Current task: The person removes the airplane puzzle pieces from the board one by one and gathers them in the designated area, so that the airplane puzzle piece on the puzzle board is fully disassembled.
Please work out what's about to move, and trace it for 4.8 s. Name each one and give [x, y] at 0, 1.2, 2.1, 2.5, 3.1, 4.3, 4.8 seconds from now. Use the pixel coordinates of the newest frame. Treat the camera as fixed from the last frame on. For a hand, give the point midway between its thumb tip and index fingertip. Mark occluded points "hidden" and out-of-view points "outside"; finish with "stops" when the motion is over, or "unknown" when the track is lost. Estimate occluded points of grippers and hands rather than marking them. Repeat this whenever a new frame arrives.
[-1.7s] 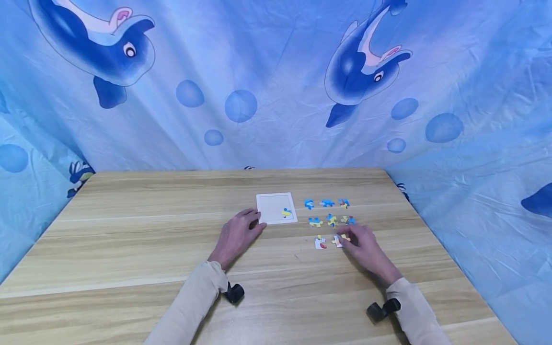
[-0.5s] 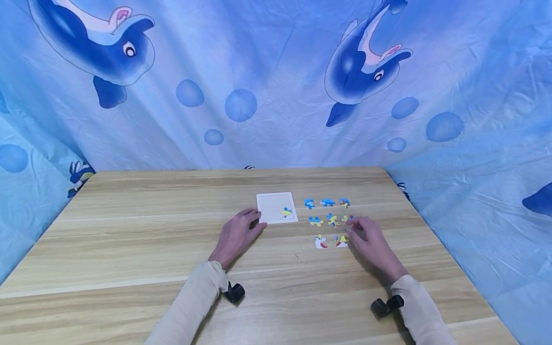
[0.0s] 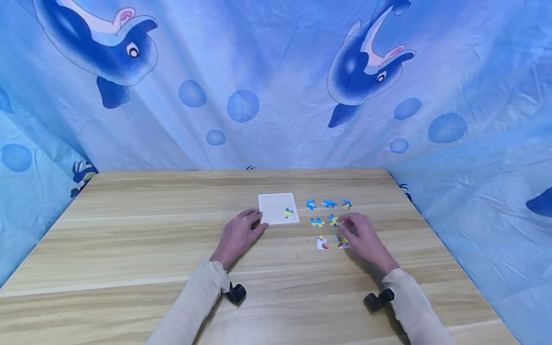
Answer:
right hand: [336, 226] [309, 218] [291, 215] [287, 214] [283, 213] stops

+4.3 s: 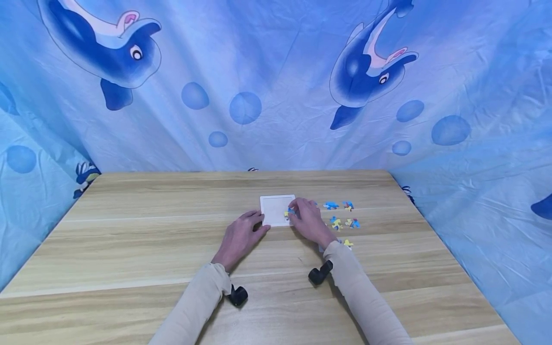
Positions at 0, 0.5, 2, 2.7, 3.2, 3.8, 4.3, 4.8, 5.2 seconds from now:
yellow, blue and white corner puzzle piece: [289, 214] [288, 214] [311, 219] [326, 222] [334, 224] [343, 226] [351, 229] [358, 231] [362, 236]
right hand: [284, 212] [284, 213] [307, 215] [323, 219] [330, 221] [341, 224] [350, 226] [357, 229] [362, 233]

